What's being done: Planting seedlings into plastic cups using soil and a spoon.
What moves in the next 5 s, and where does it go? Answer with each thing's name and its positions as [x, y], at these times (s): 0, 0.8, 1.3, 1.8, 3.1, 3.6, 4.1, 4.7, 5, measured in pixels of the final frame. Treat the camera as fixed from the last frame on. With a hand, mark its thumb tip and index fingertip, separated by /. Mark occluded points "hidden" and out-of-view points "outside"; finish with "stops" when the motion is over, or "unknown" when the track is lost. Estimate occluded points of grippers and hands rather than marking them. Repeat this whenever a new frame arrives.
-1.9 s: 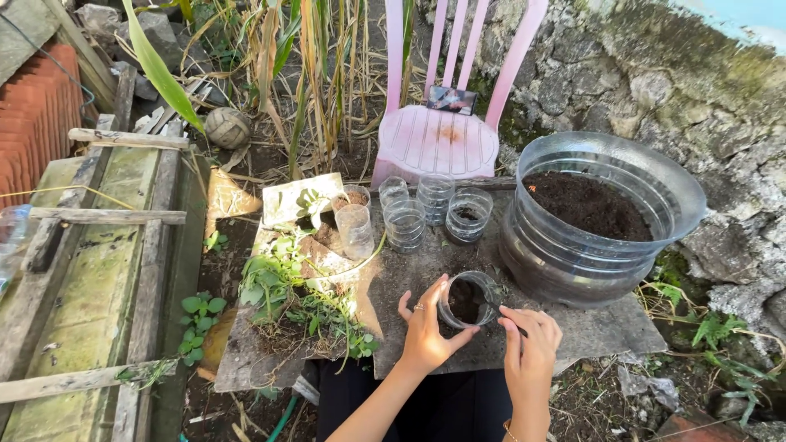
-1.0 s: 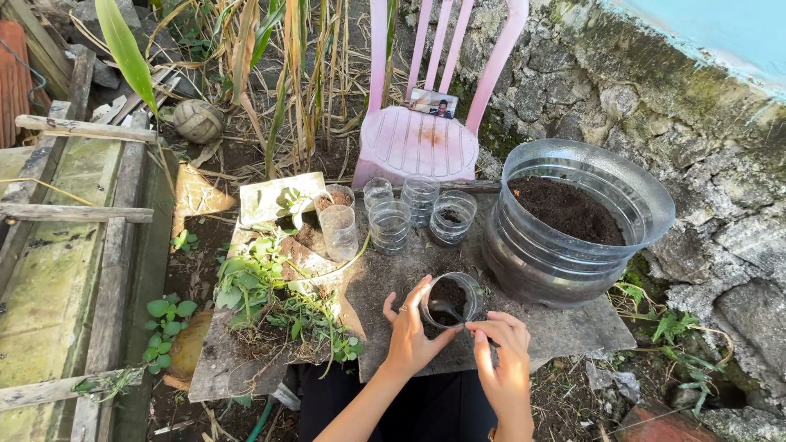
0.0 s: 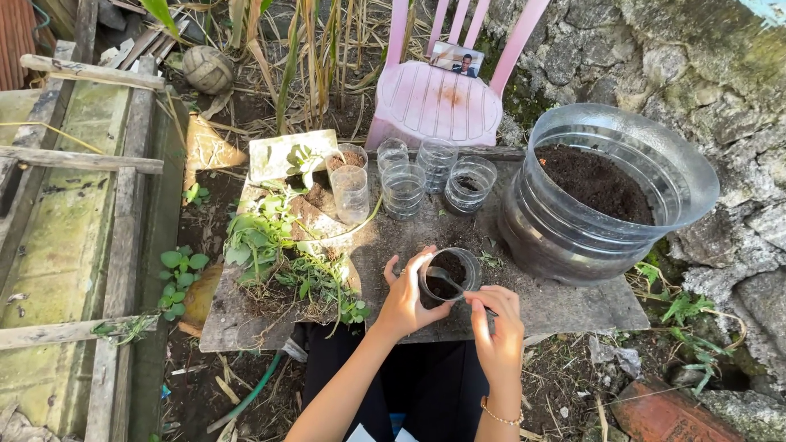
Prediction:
black spoon: [465, 292] [457, 294] [465, 290] [475, 289] [479, 290] [483, 299] [484, 300] [478, 294] [476, 297]
right hand: [475, 300]/[472, 295] [464, 302]/[462, 296] [474, 299]/[471, 292] [477, 298]/[476, 290] [507, 300]/[495, 297] [496, 306]/[491, 296] [488, 304]/[487, 293] [479, 305]/[477, 292] [476, 307]/[472, 293]

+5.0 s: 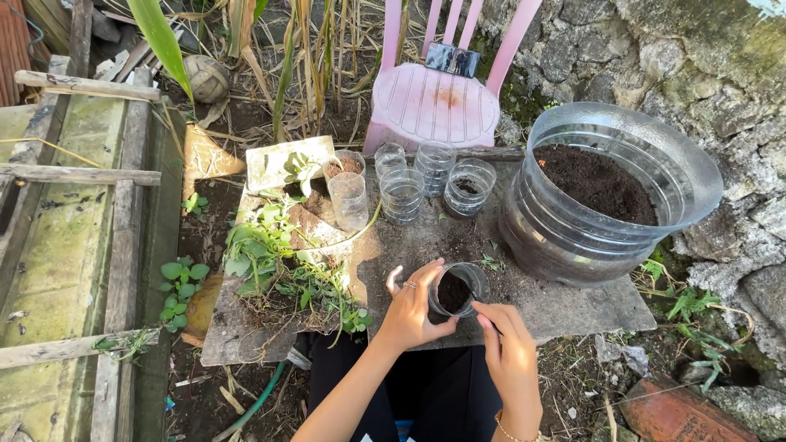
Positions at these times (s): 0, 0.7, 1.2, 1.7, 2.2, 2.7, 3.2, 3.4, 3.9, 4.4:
right hand: [480, 317]/[475, 302] [478, 315]/[473, 301] [489, 321]/[483, 317] [508, 324]/[497, 320] [504, 325]/[497, 321] [491, 319]/[485, 313] [486, 315]/[483, 307] [490, 315]/[485, 307] [492, 314]/[488, 304] [498, 314]/[489, 310]

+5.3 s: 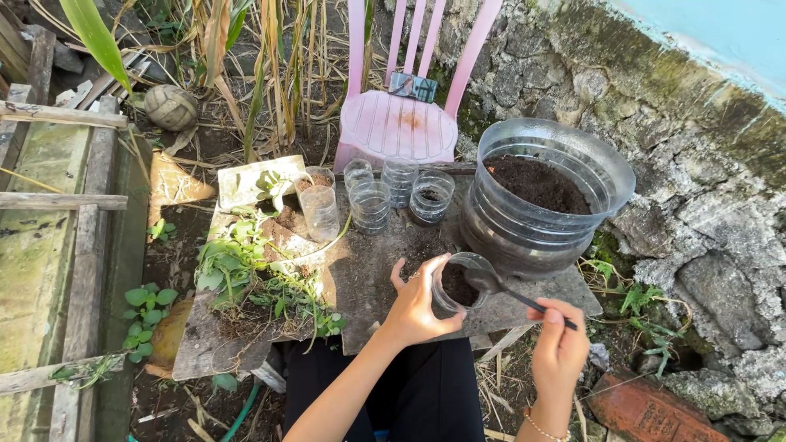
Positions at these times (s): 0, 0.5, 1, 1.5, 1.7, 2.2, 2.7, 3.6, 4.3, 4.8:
clear plastic cup with soil: [461, 285] [479, 267] [475, 245] [470, 241] [470, 243] [470, 242] [481, 248] [489, 264] [493, 274] [486, 269]
black spoon: [519, 297] [590, 243] [562, 167] [539, 174] [532, 177] [558, 169] [584, 205] [556, 255] [526, 259] [556, 254]
left hand: [462, 319]/[444, 255] [483, 304]/[459, 242] [487, 277]/[453, 221] [482, 271]/[449, 219] [482, 272]/[449, 220] [480, 272]/[447, 217] [488, 278]/[459, 220] [491, 300]/[470, 236] [492, 313]/[478, 247] [486, 308]/[469, 242]
right hand: [548, 311]/[539, 305] [641, 258]/[629, 247] [565, 162]/[569, 161] [543, 174]/[539, 172] [543, 172]/[537, 172] [578, 160]/[569, 161] [621, 201]/[606, 197] [590, 267]/[576, 249] [550, 275]/[540, 259] [578, 269]/[570, 251]

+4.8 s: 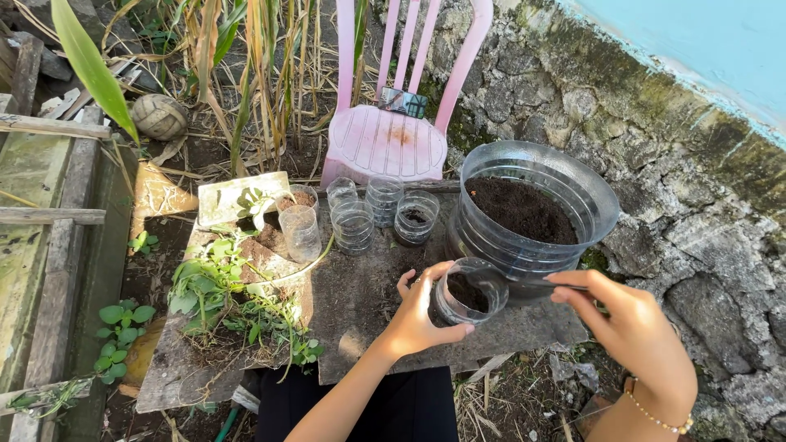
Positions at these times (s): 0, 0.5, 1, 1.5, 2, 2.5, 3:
clear plastic cup with soil: [469, 295] [464, 290] [460, 290] [449, 289] [409, 301] [395, 302] [400, 307]
black spoon: [539, 284] [562, 188] [536, 218] [553, 203] [536, 227] [443, 301] [443, 312]
left hand: [468, 336]/[452, 265] [470, 327]/[449, 261] [465, 324]/[442, 259] [456, 322]/[432, 260] [416, 331]/[389, 277] [401, 335]/[373, 281] [405, 334]/[378, 289]
right hand: [562, 300]/[554, 280] [580, 192]/[575, 178] [555, 213]/[541, 211] [586, 193]/[569, 194] [585, 217]/[567, 216] [475, 299]/[462, 297] [464, 318]/[466, 316]

